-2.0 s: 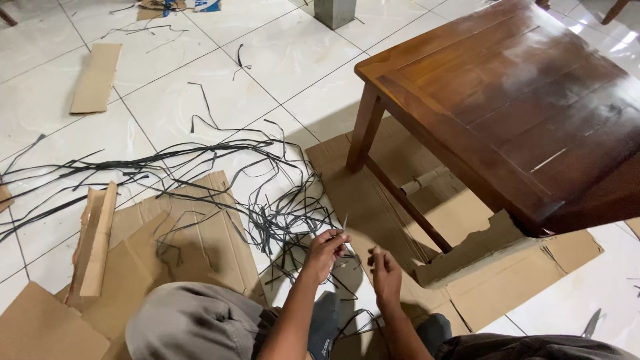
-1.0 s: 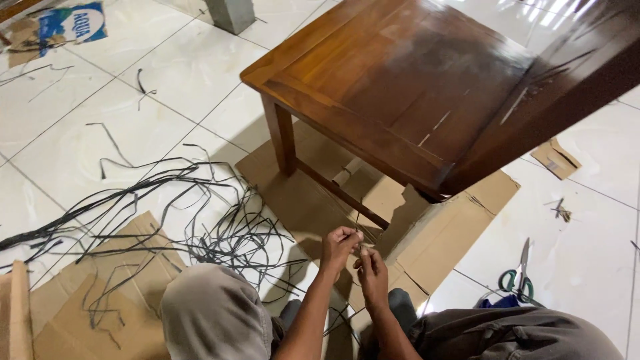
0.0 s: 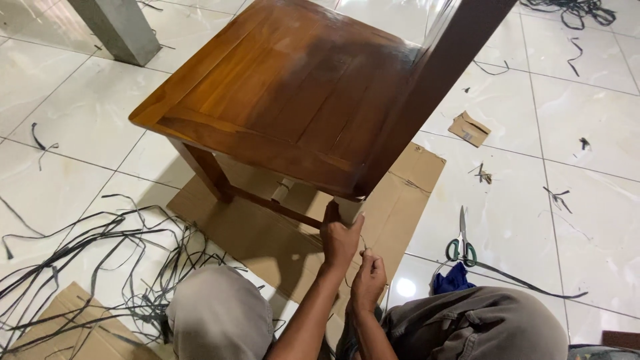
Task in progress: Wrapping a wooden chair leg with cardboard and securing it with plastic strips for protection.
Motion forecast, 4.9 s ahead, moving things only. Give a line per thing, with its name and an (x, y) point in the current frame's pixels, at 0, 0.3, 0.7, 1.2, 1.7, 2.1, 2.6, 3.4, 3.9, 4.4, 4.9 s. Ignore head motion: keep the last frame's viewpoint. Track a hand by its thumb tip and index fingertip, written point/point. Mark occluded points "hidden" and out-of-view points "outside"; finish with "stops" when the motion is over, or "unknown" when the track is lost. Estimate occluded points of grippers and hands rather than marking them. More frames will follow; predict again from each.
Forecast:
black plastic strip: (366, 250) (399, 234) (367, 208) (360, 214) (359, 221) (358, 221) (345, 217) (351, 222) (351, 228) stops
left hand: (362, 215)/(349, 210) (361, 212)/(357, 205) (363, 212)/(360, 209) (354, 209)/(361, 205) (333, 203)/(332, 193) (340, 199)/(341, 200) (330, 219)/(337, 226) (346, 231)/(346, 229) (350, 233)/(354, 232) (351, 238)/(351, 238) (351, 244)/(351, 240)
right hand: (370, 252)/(358, 257) (411, 227)/(402, 232) (370, 211)/(366, 205) (345, 220)/(357, 208) (348, 221)/(357, 208) (347, 221)/(355, 206) (346, 219)/(354, 209) (360, 230)/(365, 215) (351, 245)/(352, 238) (368, 241)/(368, 232) (351, 228)/(352, 225)

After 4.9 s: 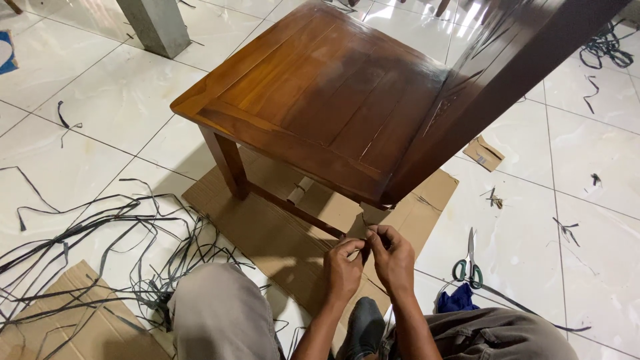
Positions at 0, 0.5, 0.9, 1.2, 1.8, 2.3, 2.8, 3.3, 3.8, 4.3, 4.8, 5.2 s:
black plastic strip: (365, 236) (368, 234) (369, 236) (369, 236) (368, 235) (367, 234) (370, 230) (373, 230) (370, 235) (368, 226) (369, 228) (374, 227)
left hand: (366, 251)/(367, 247) (365, 244)/(365, 242) (367, 240)/(369, 244) (368, 240)/(371, 245) (366, 244)/(365, 245) (366, 241)/(364, 238) (355, 231)/(368, 231) (365, 243)/(374, 232) (365, 242)/(367, 238) (350, 229)/(347, 236) (353, 229)/(356, 234) (354, 225)/(358, 228)
right hand: (369, 235)/(370, 232) (373, 243)/(370, 245) (375, 252)/(374, 256) (374, 253)/(379, 241) (374, 244)/(373, 240) (371, 244)/(371, 238) (375, 239)/(372, 241) (374, 236)/(374, 245) (376, 239)/(375, 242) (385, 232)/(381, 234) stops

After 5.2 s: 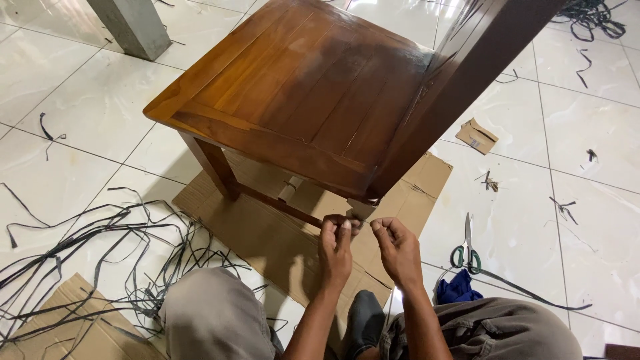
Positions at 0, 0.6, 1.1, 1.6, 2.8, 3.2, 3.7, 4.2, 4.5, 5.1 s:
left hand: (343, 221)/(347, 223) (343, 223)/(347, 226) (353, 229)/(359, 232) (360, 235)/(360, 230) (357, 228)/(360, 220) (357, 228)/(358, 220) (357, 228)/(358, 221) (356, 227)/(358, 221) (356, 226)/(357, 220) (353, 228)/(356, 226)
right hand: (375, 226)/(371, 228) (376, 222)/(371, 222) (372, 226)/(368, 226) (365, 231)/(358, 226) stops

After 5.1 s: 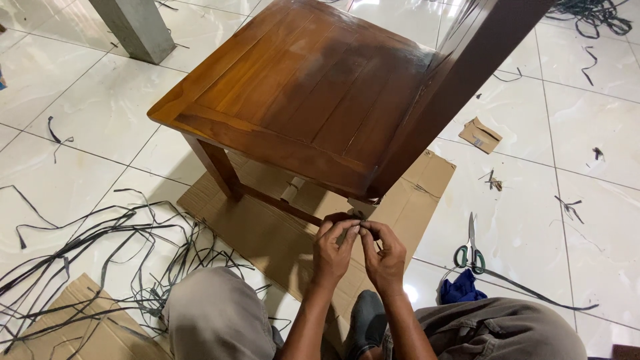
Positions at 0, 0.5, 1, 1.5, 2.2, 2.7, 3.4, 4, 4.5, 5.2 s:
left hand: (355, 229)/(358, 226) (357, 225)/(359, 225) (355, 222)/(353, 222) (355, 223)/(352, 221) (361, 231)/(362, 229) (363, 226)/(368, 229) (363, 233)/(362, 233) (354, 237)/(349, 247) (351, 246)/(346, 234) (344, 256)/(338, 238)
right hand: (364, 230)/(361, 225) (366, 228)/(362, 226) (376, 229)/(376, 229) (380, 231)/(381, 234) (372, 240)/(375, 242) (365, 246)/(366, 247) (361, 250)/(361, 253) (353, 261)/(350, 268) (356, 262)/(353, 263) (352, 265)/(349, 268)

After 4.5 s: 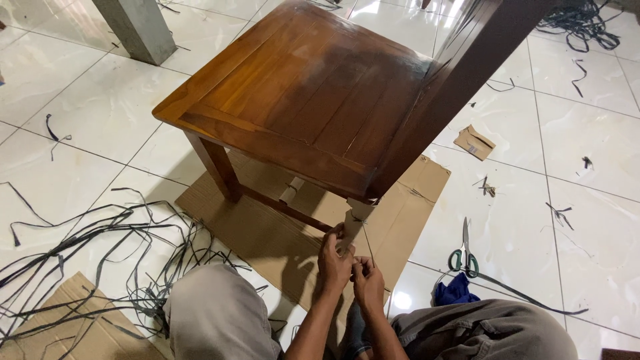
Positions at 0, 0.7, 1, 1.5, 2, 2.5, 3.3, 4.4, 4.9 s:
black plastic strip: hidden hidden hidden hidden hidden hidden (222, 336) (242, 290) (269, 272)
left hand: (350, 248)/(344, 236) (342, 257)/(337, 240) (333, 261)/(334, 247) (317, 279)/(319, 267) (287, 295)/(286, 284) (256, 313)/(254, 302) (190, 336)/(184, 330) (224, 283)/(226, 279) (263, 270)/(266, 271)
right hand: (354, 263)/(351, 264) (350, 266)/(347, 269) (347, 270)/(344, 274) (334, 280)/(331, 282) (298, 296)/(298, 301) (264, 314)/(268, 317) (258, 328)/(261, 328) (269, 276)/(260, 280) (278, 275)/(275, 282)

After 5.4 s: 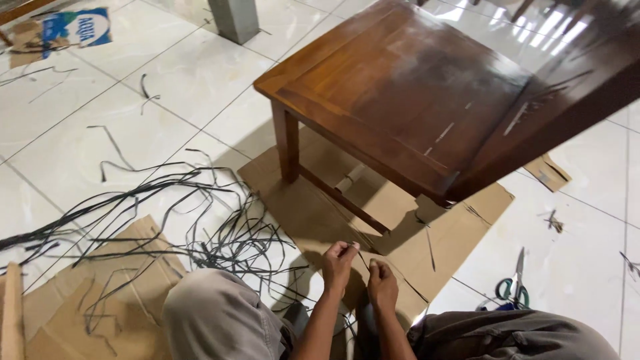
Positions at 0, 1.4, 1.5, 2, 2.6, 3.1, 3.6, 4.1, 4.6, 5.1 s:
black plastic strip: (363, 258) (444, 260) (448, 251) (430, 219) (423, 229) (401, 233) (397, 244) (396, 254) stops
left hand: (354, 246)/(355, 251) (427, 229)/(415, 208) (425, 229)/(418, 212) (427, 232)/(412, 200) (421, 236)/(406, 213) (385, 230)/(387, 231) (390, 244)/(391, 245) (396, 248)/(398, 251) (395, 251)/(394, 255) (391, 261)/(393, 257)
right hand: (374, 265)/(372, 265) (450, 273)/(441, 274) (453, 262)/(445, 265) (431, 215)/(425, 216) (435, 223)/(426, 220) (422, 231)/(418, 232) (416, 242)/(411, 246) (396, 262)/(397, 258) (405, 262)/(406, 255) (402, 245)/(403, 250)

